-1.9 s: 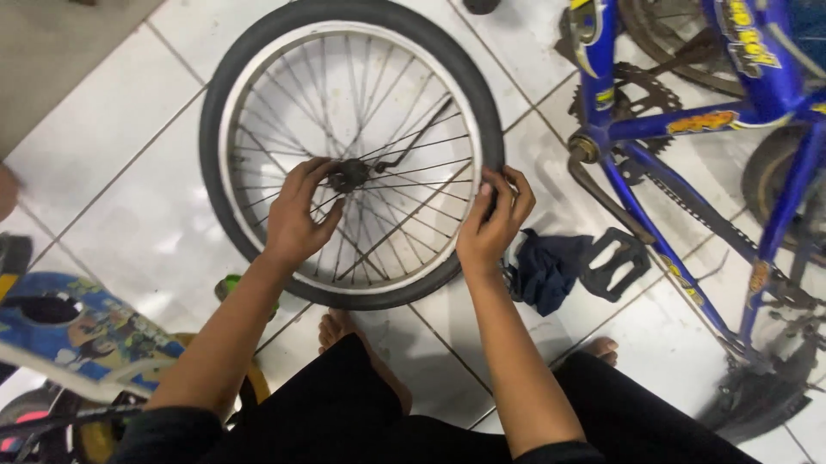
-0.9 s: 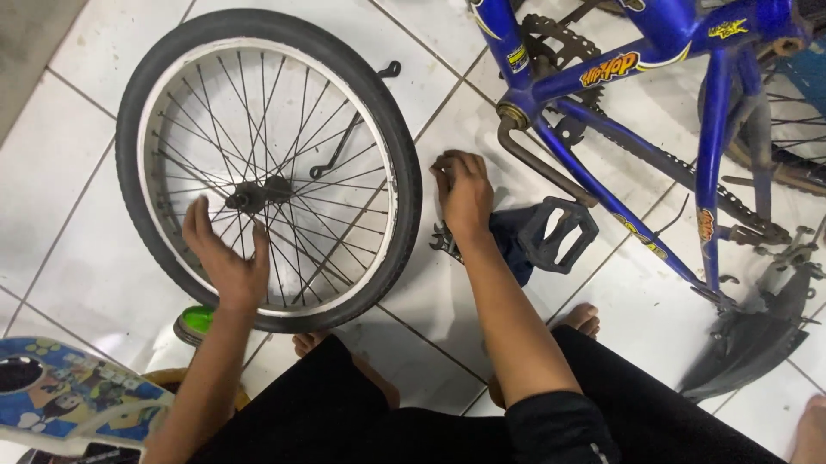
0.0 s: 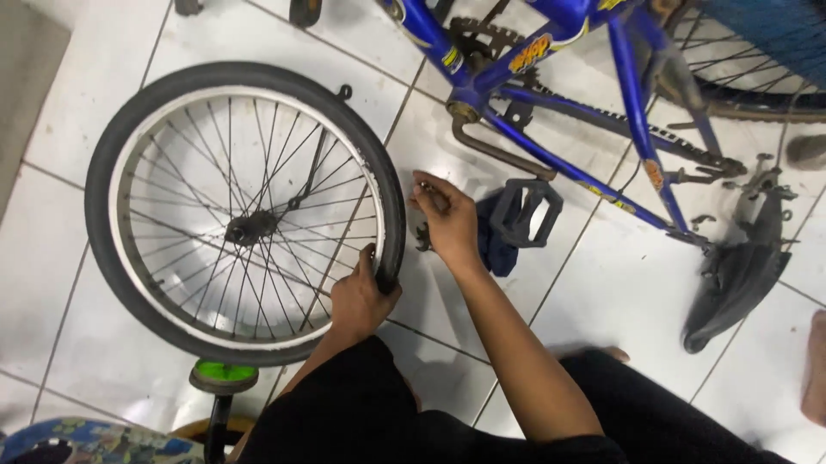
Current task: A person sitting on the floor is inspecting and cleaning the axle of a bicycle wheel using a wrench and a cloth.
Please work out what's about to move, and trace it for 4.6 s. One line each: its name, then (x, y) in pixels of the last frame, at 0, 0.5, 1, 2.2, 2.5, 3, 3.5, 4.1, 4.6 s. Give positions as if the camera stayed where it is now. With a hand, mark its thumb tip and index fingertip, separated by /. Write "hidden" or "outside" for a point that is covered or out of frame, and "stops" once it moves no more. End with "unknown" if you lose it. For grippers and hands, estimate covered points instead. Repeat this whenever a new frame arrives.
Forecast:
small spoked bicycle wheel with black tire: (248, 219) (244, 227) (261, 216) (365, 289) (378, 323) (377, 381) (337, 429) (316, 446) (295, 379)
left hand: (393, 289)/(371, 251) (390, 279)/(364, 243) (406, 280)/(377, 243) (486, 340)/(431, 308) (498, 382)/(452, 338) (482, 442)/(419, 372) outside outside outside/(247, 458)
right hand: (417, 191)/(416, 179) (396, 183)/(379, 180) (473, 239)/(458, 237) (520, 285)/(498, 286) (520, 279)/(494, 278) (476, 340)/(451, 313) (423, 331)/(413, 314) (433, 314)/(419, 301) (470, 295)/(455, 275)

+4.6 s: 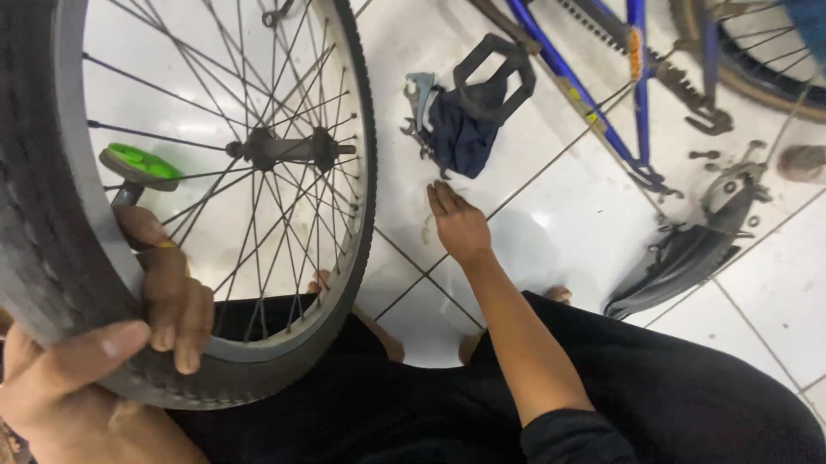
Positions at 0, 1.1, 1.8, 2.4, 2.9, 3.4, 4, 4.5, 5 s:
small spoked bicycle wheel with black tire: (245, 148) (236, 180) (239, 188) (250, 180) (265, 151) (272, 135) (239, 172) (223, 197) (208, 198)
small metal axle nut: hidden hidden hidden hidden (445, 198) (452, 200) (375, 151) (366, 166) (365, 167)
left hand: (121, 333)/(154, 212) (205, 349)/(218, 231) (201, 355)/(212, 236) (200, 356)/(219, 230) (196, 341)/(218, 223) (182, 323)/(208, 207) (199, 358)/(215, 240) (211, 371)/(223, 264) (215, 365)/(223, 258)
right hand: (441, 209)/(433, 184) (357, 170)/(359, 131) (367, 177)/(370, 151) (404, 167)/(398, 152) (438, 196)/(443, 172) (441, 197)/(448, 188) (373, 169)/(380, 133) (375, 182)/(369, 159) (367, 183)/(380, 166)

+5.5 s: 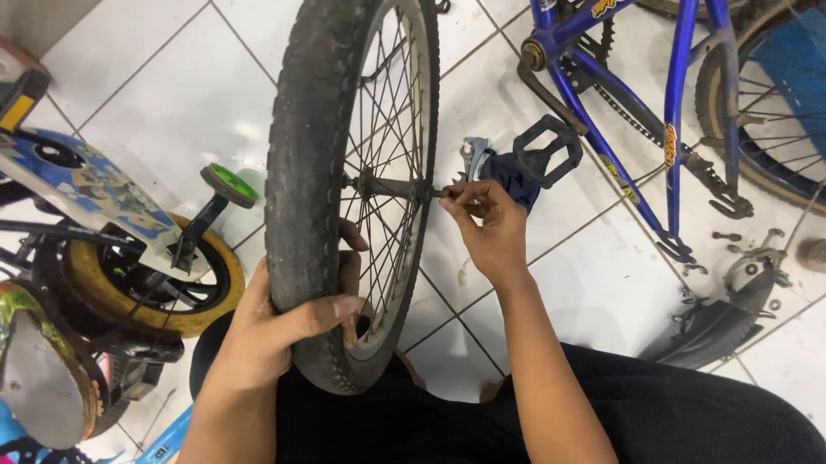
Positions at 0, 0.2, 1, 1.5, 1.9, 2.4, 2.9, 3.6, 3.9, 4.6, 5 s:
small spoked bicycle wheel with black tire: (364, 186) (367, 183) (372, 179) (368, 183) (371, 182) (371, 181) (374, 190) (387, 203) (381, 199) (369, 202) (370, 202)
left hand: (343, 304)/(359, 238) (340, 302)/(356, 234) (344, 295)/(358, 230) (345, 298)/(361, 232) (344, 298)/(355, 230) (341, 298)/(355, 232) (382, 315)/(354, 281) (313, 241)/(341, 245) (341, 238)/(342, 234) (318, 213)/(320, 213) (311, 222)/(315, 221)

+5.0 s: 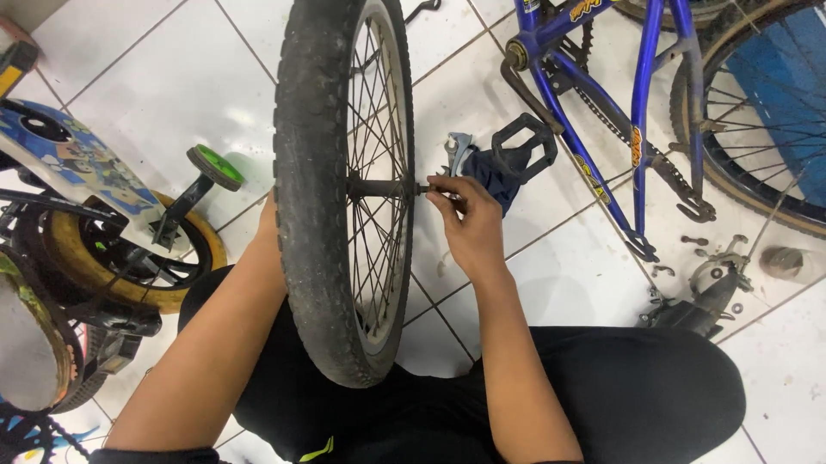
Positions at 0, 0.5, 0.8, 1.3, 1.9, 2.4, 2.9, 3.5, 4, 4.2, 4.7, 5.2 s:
left hand: (295, 203)/(299, 203) (299, 212)/(304, 212) (300, 219)/(307, 220) (304, 226)/(311, 227) (302, 230)/(312, 231) (319, 194)/(332, 199) (322, 185)/(336, 190) (306, 199)/(312, 205) (297, 198)/(306, 202) (298, 198)/(308, 203) (301, 195)/(304, 209) (297, 186)/(301, 197)
right hand: (428, 191)/(429, 181) (430, 192)/(431, 179) (425, 193)/(425, 182) (432, 179)/(433, 194) (434, 170)/(437, 165) (419, 169)/(411, 165) (434, 162)/(416, 178) (431, 177)/(417, 183) (421, 181)/(416, 197) (427, 174)/(420, 214) (424, 166)/(417, 210) (427, 169)/(421, 200)

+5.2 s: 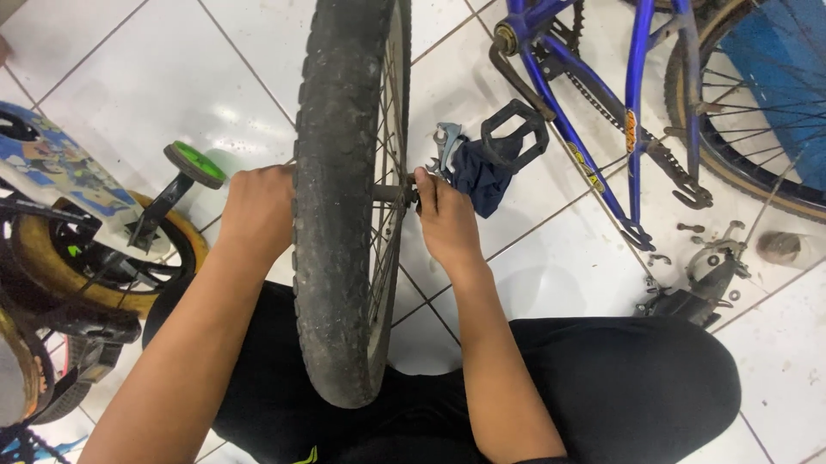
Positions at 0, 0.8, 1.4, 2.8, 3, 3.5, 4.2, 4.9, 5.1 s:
small spoked bicycle wheel with black tire: (359, 192) (353, 191) (342, 194) (304, 194) (297, 173) (342, 192) (461, 240) (472, 236) (470, 232)
left hand: (285, 190)/(290, 202) (277, 193)/(281, 207) (290, 194)/(291, 195) (151, 212)/(173, 105) (100, 205)/(137, 122) (186, 162)/(171, 165) (361, 189)/(351, 197) (384, 198)/(378, 206) (394, 210)/(377, 213)
right hand: (419, 170)/(415, 201) (418, 193)/(411, 178) (412, 195)/(405, 181) (403, 225)/(410, 235) (421, 207)/(443, 213) (479, 221)/(505, 231) (580, 287)/(599, 306) (594, 282)/(618, 293) (591, 275)/(625, 280)

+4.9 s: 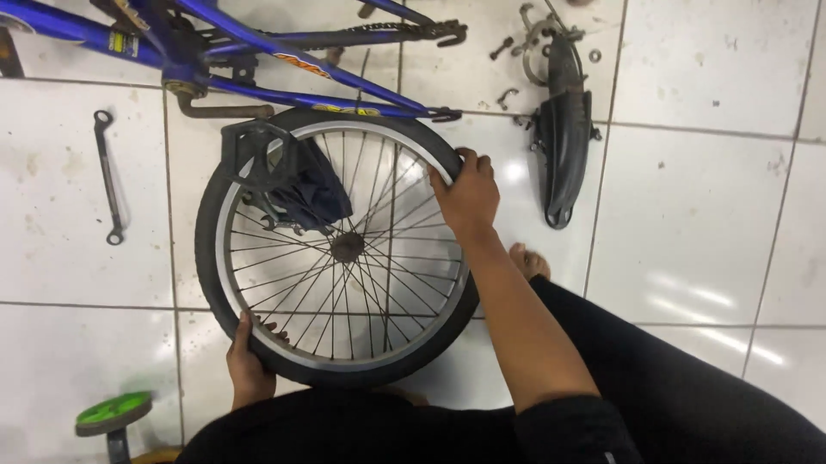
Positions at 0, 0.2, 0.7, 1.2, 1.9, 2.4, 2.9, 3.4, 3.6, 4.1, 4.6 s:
small spoked bicycle wheel with black tire: (342, 246) (340, 244) (339, 228) (336, 244) (336, 244) (336, 244) (336, 244) (336, 244) (336, 244) (334, 240) (330, 247)
small clear plastic cup of brown grease: (296, 90) (296, 90) (296, 90) (296, 90) outside outside (390, 180) (439, 155) (489, 137) (478, 142) (482, 146)
left hand: (241, 319)/(259, 319) (258, 316)/(265, 323) (247, 313)/(223, 302) (353, 260)/(337, 241) (386, 313)/(381, 308) (401, 242)/(387, 250) (338, 307)/(330, 298) (412, 304)/(401, 277) (459, 309)/(421, 260) (471, 304)/(448, 246) (469, 334)/(438, 270)
right hand: (432, 171)/(458, 153) (428, 167)/(452, 138) (452, 193)/(446, 139) (520, 91)/(519, 58) (564, 24)/(564, 17) (578, 60)/(573, 49) (419, 201)/(416, 206) (468, 182)/(459, 186) (498, 168)/(489, 169) (484, 164)/(482, 165) (431, 223)/(419, 209)

